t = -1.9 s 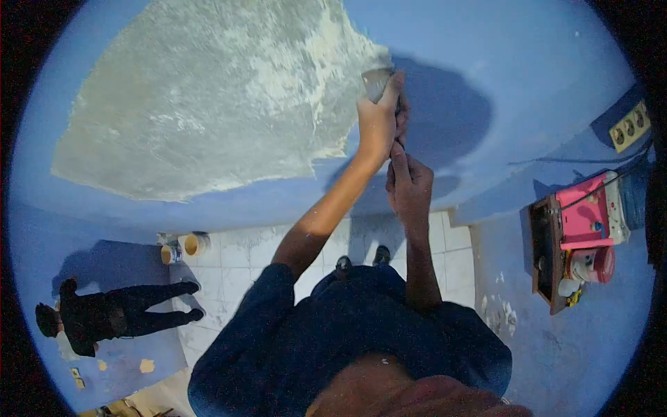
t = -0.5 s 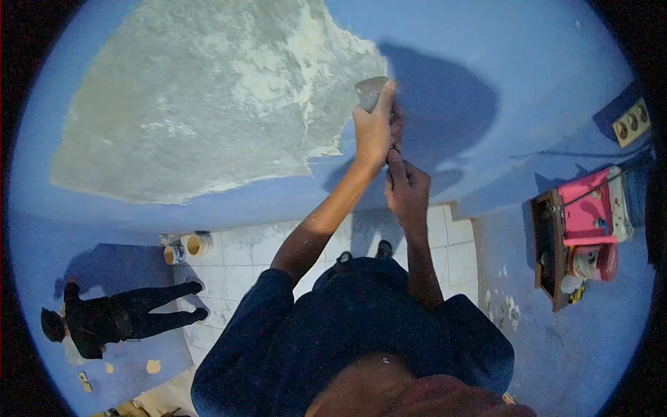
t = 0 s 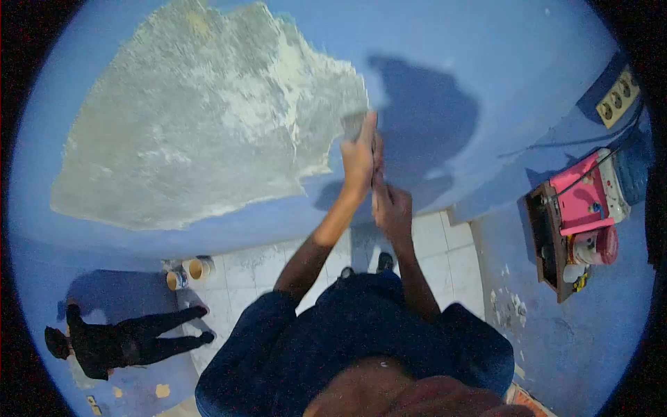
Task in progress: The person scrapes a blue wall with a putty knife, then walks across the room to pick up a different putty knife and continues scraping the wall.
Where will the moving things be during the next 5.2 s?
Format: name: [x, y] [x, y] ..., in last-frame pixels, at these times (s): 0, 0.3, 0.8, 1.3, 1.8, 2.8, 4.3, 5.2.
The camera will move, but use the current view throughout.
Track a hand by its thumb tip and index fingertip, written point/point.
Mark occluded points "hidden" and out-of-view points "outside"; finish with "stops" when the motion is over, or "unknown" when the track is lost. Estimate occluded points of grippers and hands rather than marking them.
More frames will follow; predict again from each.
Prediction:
putty knife with black handle: [365, 144] [365, 147] [365, 127] [369, 144] [373, 155] [392, 166] [351, 124] [384, 259]
left hand: [373, 108]/[376, 135] [374, 109]/[378, 135] [371, 114]/[375, 142] [377, 117]/[381, 145] [378, 121]/[383, 151] [306, 275]/[308, 275] [311, 311]/[311, 307] [313, 323]/[307, 324]
right hand: [378, 174]/[378, 201] [376, 181]/[375, 206] [378, 176]/[375, 198] [384, 178]/[382, 202] [383, 184]/[383, 207] [396, 197]/[402, 190] [363, 155]/[379, 132] [395, 337]/[400, 334]

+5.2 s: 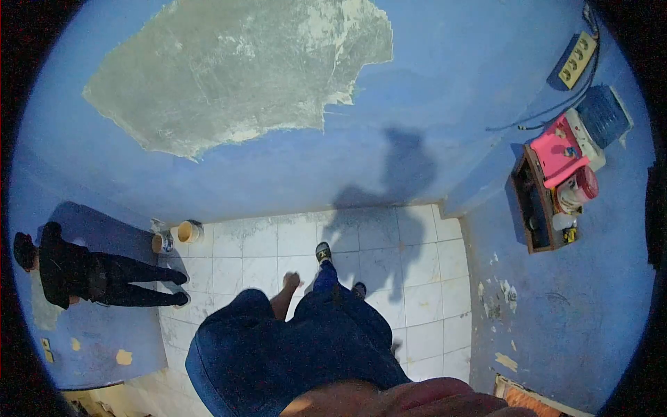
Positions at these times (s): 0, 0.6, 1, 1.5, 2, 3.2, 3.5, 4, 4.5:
putty knife with black handle: [389, 182] [386, 233] [387, 267] [387, 306] [389, 307] [388, 77] [390, 77] [393, 74] [393, 72]
left hand: [304, 275]/[296, 277] [298, 264]/[300, 266] [288, 286]/[289, 291] [322, 171]/[349, 163] [337, 169]/[353, 172] [291, 194]/[295, 194] [336, 91]/[357, 100] [389, 48]/[402, 61] [390, 47]/[402, 61]
right hand: [387, 303]/[391, 302] [379, 236]/[385, 240] [391, 318]/[390, 323] [390, 285]/[390, 292] [387, 284]/[389, 290] [384, 93]/[394, 88] [389, 90]/[397, 85] [395, 95]/[399, 87] [394, 94]/[398, 86]

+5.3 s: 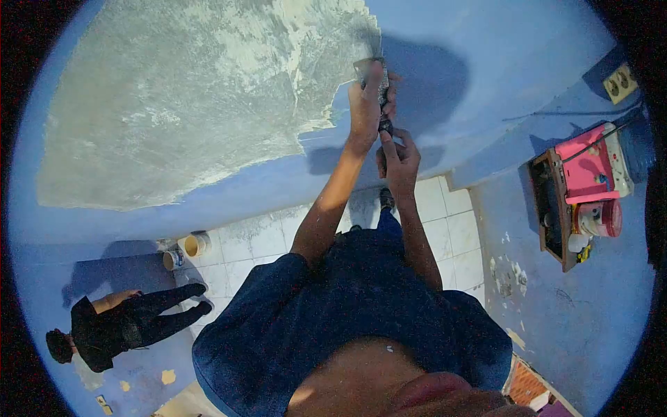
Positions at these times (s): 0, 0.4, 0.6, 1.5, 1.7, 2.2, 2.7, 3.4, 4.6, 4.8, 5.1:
left hand: [378, 66]/[396, 81] [378, 71]/[398, 88] [381, 73]/[401, 88] [375, 71]/[404, 93] [375, 72]/[405, 92] [379, 72]/[404, 93] [380, 71]/[400, 97] [387, 59]/[405, 89] [390, 58]/[398, 88] [390, 61]/[401, 92] [384, 76]/[396, 101]

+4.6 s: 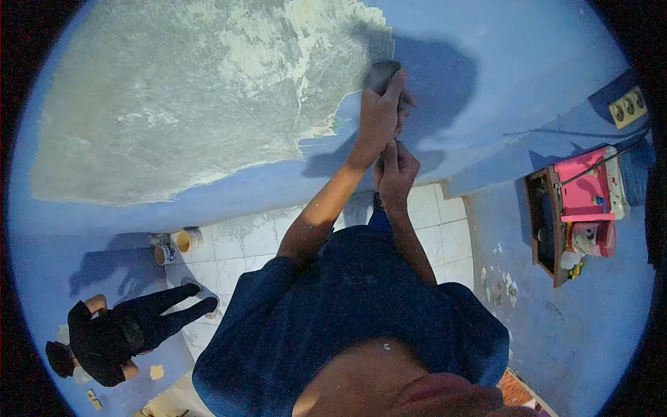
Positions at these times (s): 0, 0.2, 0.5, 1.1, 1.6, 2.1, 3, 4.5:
putty knife with black handle: [388, 106] [388, 107] [384, 119] [385, 116] [383, 116] [386, 110] [385, 117] [394, 119]
left hand: [402, 73]/[407, 104] [401, 76]/[410, 109] [393, 90]/[403, 116] [396, 87]/[398, 116] [397, 89]/[397, 117] [400, 79]/[399, 109] [401, 89]/[398, 115] [395, 91]/[412, 112]
right hand: [388, 141]/[378, 156] [393, 142]/[381, 159] [385, 151]/[373, 164] [383, 150]/[375, 166] [381, 148]/[373, 162] [383, 142]/[375, 158] [370, 163]/[378, 144] [393, 151]/[388, 169]

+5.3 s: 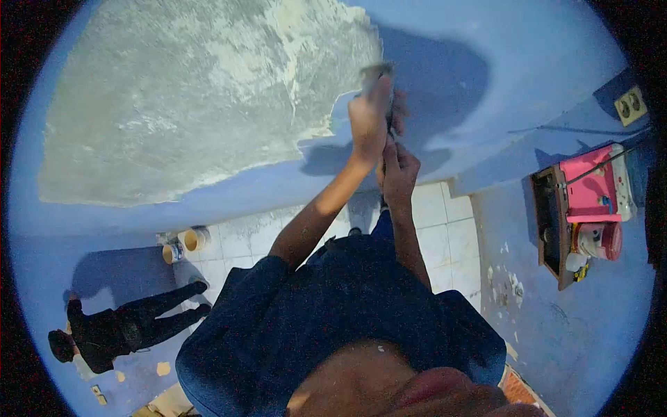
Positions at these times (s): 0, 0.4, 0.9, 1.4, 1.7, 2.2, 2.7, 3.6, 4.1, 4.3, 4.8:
left hand: [386, 78]/[401, 103] [381, 90]/[391, 117] [367, 89]/[372, 105] [385, 96]/[373, 116] [381, 85]/[376, 108] [372, 76]/[395, 89] [367, 80]/[399, 89] [407, 83]/[401, 103] [410, 85]/[384, 103] [406, 85]/[386, 101] [405, 82]/[384, 102]
right hand: [386, 150]/[379, 169] [384, 146]/[377, 163] [388, 140]/[380, 162] [389, 144]/[382, 167] [390, 136]/[389, 162] [398, 139]/[395, 151] [403, 140]/[398, 158] [413, 146]/[407, 172] [407, 143]/[403, 174] [404, 137]/[400, 166] [404, 137]/[399, 165]

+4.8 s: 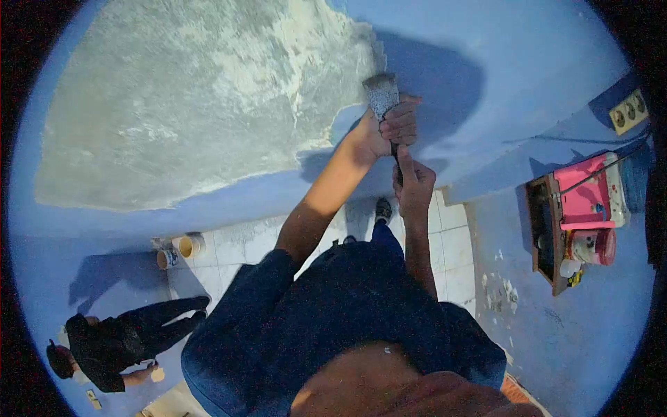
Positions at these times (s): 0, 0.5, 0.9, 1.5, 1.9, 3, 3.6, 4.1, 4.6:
putty knife with black handle: [390, 120] [390, 120] [383, 130] [385, 117] [382, 135] [388, 113] [389, 120] stops
left hand: [406, 97]/[385, 116] [401, 96]/[388, 117] [393, 102]/[380, 125] [399, 94]/[382, 116] [402, 112]/[377, 128] [399, 83]/[393, 106] [400, 87]/[394, 108] [409, 94]/[383, 113] [407, 94]/[392, 108]

